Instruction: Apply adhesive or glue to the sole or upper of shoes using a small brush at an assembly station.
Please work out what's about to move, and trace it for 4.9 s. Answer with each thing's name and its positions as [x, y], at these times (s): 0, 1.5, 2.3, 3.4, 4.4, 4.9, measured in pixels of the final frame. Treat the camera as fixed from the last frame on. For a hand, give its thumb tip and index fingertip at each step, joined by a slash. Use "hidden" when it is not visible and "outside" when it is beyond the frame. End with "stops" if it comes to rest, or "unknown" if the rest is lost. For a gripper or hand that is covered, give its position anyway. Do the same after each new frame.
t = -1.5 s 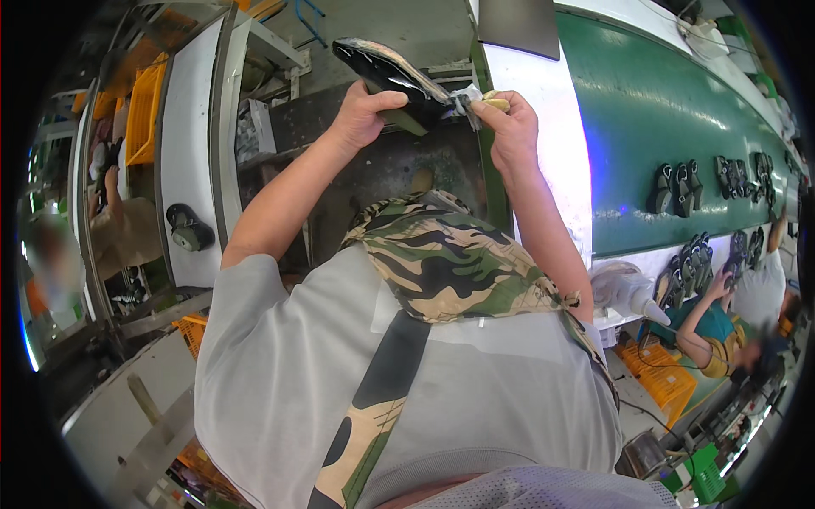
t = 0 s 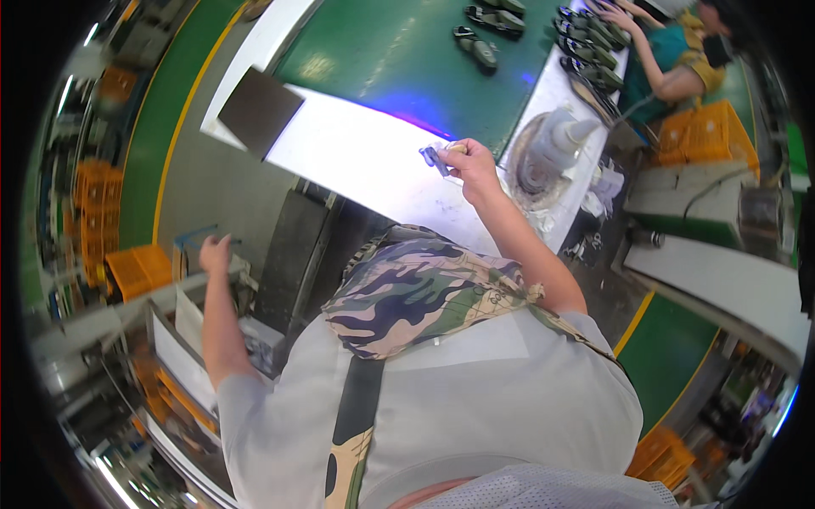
small wooden-handled brush with white wrap: [442, 154] [537, 180] [540, 190] [431, 94] [422, 101] [395, 118]
glossy black shoe on green last: [475, 47] [441, 84] [450, 88] [379, 137] [383, 179] [360, 196]
left hand: [228, 239]/[217, 240] [428, 78]/[441, 84] [443, 124]/[444, 88] [386, 126]/[386, 101] [381, 204]/[385, 163] [370, 205]/[375, 157]
right hand: [440, 151]/[452, 150] [541, 185]/[540, 181] [543, 193]/[544, 193] [429, 100]/[442, 92] [420, 106]/[430, 98] [393, 123]/[406, 115]

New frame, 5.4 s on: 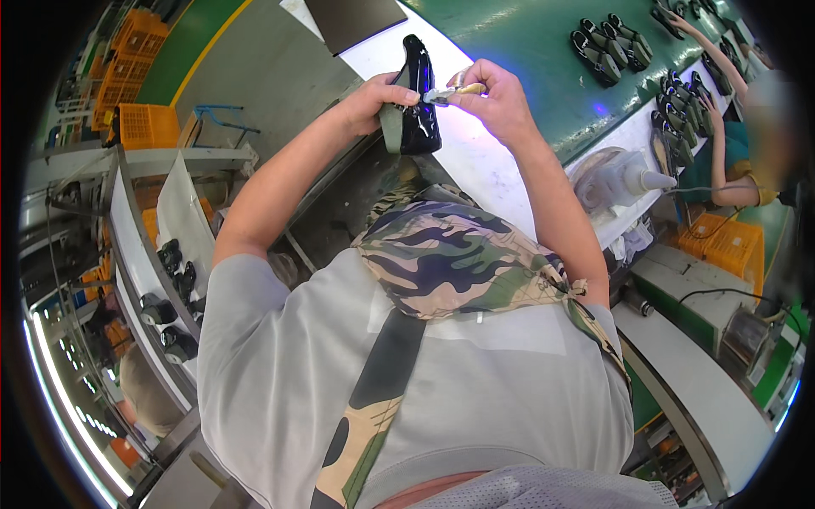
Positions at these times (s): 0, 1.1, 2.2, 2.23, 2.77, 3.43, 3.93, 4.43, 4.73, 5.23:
small wooden-handled brush with white wrap: [453, 92] [401, 90] [491, 104] [498, 107] [564, 142] [573, 221] [602, 179] [586, 68] [573, 64] [585, 74]
glossy black shoe on green last: [414, 102] [333, 114] hidden hidden hidden hidden hidden hidden hidden hidden
glossy black shoe on green last: [593, 59] [593, 59] [593, 59] [593, 59] [593, 59] [582, 67] [587, 11] [537, 44] [542, 56] [548, 78]
left hand: [415, 100]/[426, 92] [317, 110]/[339, 91] [133, 241]/[127, 243] [133, 219]/[125, 222] [464, 37]/[452, 46] [584, 72]/[578, 74] [555, 25]/[573, 25] [516, 57]/[535, 33] [514, 65]/[537, 39] [507, 96]/[529, 68]
right hand: [454, 98]/[469, 92] [402, 96]/[417, 86] [485, 104]/[493, 99] [491, 106]/[501, 102] [563, 141]/[569, 148] [576, 219]/[577, 229] [601, 177]/[603, 182] [581, 68]/[591, 72] [568, 64]/[578, 66] [579, 78]/[595, 80]

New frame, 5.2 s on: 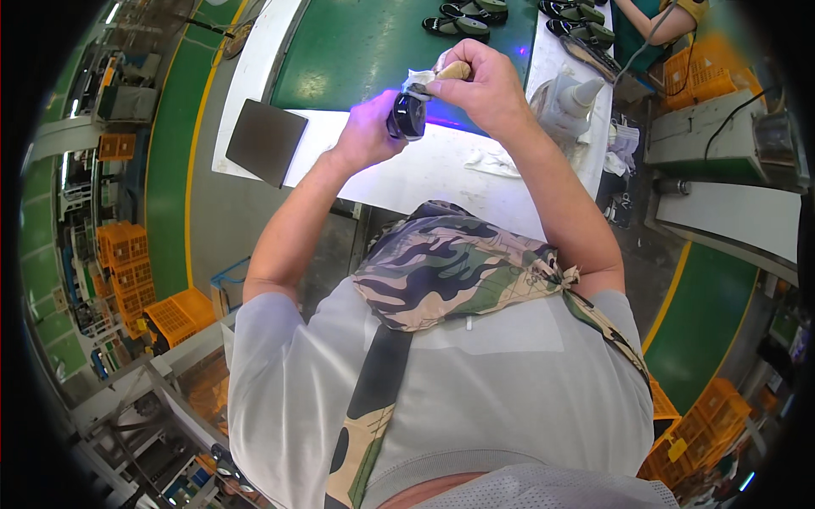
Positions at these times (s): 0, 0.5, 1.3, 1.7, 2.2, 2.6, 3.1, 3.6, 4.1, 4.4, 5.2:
small wooden-handled brush with white wrap: [436, 78] [432, 87] [432, 143] [428, 140] [377, 169] [295, 222] [282, 274] [281, 281] [332, 222] [379, 182] [538, 171]
glossy black shoe on green last: [407, 115] [408, 153] [369, 185] [352, 219] [241, 287] [214, 352] [236, 414] [162, 420] [188, 446] hidden hidden
left hand: [409, 138]/[405, 102] [406, 173]/[417, 132] [383, 157]/[385, 136] [360, 177]/[363, 153] [334, 206]/[319, 191] [300, 258]/[280, 247] [253, 382]/[248, 381] [160, 397]/[154, 404] [171, 438]/[167, 438] [141, 358]/[134, 365] [453, 55]/[443, 71]
right hand: [434, 86]/[447, 75] [436, 92]/[449, 83] [436, 150]/[445, 137] [427, 144]/[435, 133] [372, 172]/[380, 160] [291, 225]/[295, 214] [279, 274]/[277, 267] [278, 283]/[277, 274] [332, 222]/[334, 213] [376, 178]/[385, 173] [539, 168]/[548, 171]

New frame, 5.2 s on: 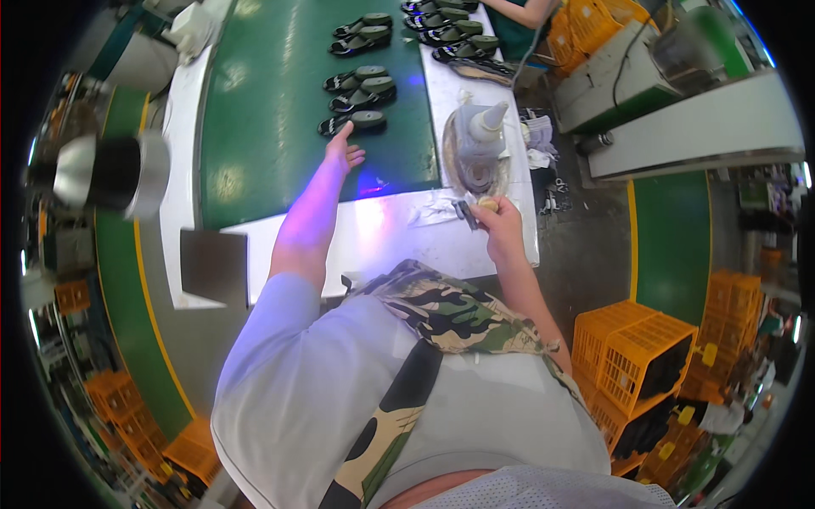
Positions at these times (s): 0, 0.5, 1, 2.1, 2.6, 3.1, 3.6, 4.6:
small wooden-handled brush with white wrap: [475, 210] [485, 220] [401, 136] [363, 167] [345, 163] [347, 208] [375, 237] [309, 348]
glossy black shoe on green last: [353, 123] [346, 126] [317, 191] [341, 232] [338, 250] [329, 266] [333, 282] [287, 424]
left hand: [353, 123]/[349, 141] [348, 125]/[350, 125] [352, 194]/[331, 160] [344, 217]/[332, 184] [351, 262]/[342, 212] [332, 247]/[334, 220] [319, 264]/[319, 245] [311, 381]/[276, 379]
right hand: [475, 208]/[484, 205] [485, 216]/[494, 216] [401, 140]/[410, 131] [361, 175]/[366, 159] [343, 172]/[353, 159] [350, 213]/[355, 200] [378, 242]/[379, 230] [308, 353]/[306, 343]

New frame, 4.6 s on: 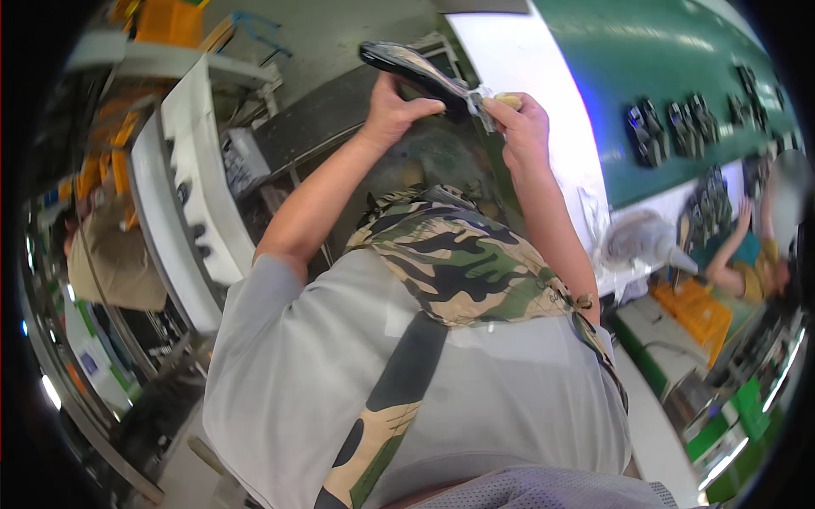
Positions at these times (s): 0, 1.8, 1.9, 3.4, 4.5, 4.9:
small wooden-handled brush with white wrap: [492, 103] [612, 255] [614, 260] [610, 270] [659, 172] [645, 163]
glossy black shoe on green last: [641, 135] [641, 135] [641, 135] [679, 166] [632, 170] [600, 156]
left hand: [440, 106]/[421, 57] [585, 101]/[564, 92] [597, 109]/[574, 99] [660, 163]/[667, 156] [613, 144]/[642, 138] [567, 137]/[600, 123]
right hand: [486, 103]/[497, 100] [615, 254]/[613, 258] [616, 258]/[615, 262] [610, 270]/[608, 276] [658, 173]/[662, 171] [642, 164]/[647, 162]

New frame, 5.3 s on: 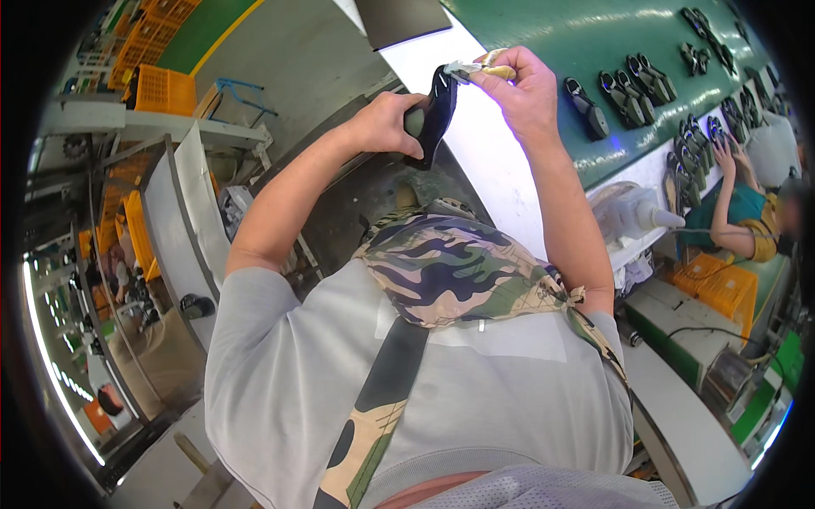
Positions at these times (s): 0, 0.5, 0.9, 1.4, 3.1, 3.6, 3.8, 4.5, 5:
small wooden-handled brush with white wrap: [480, 73] [359, 81] [328, 115] [342, 101] [585, 196] [589, 258] [608, 238] [610, 97] [606, 107]
glossy black shoe on green last: [432, 118] [333, 125] [291, 130] [282, 132] hidden hidden hidden hidden hidden
glossy black shoe on green last: [586, 108] [586, 108] [586, 108] [586, 108] [586, 108] [592, 101] [618, 85] [551, 89] [554, 104]
left hand: [417, 149]/[428, 111] [340, 143]/[349, 118] [295, 135]/[304, 122] [283, 134]/[287, 123] [523, 91]/[509, 97] [587, 104]/[588, 105] [601, 86]/[613, 90] [556, 89]/[577, 71] [548, 101]/[573, 83]
right hand: [476, 73]/[489, 71] [361, 84]/[371, 78] [331, 118]/[338, 107] [339, 104]/[348, 95] [589, 194]/[591, 200] [595, 259]/[594, 263] [612, 239]/[612, 245] [606, 97]/[615, 101] [600, 108]/[610, 109]

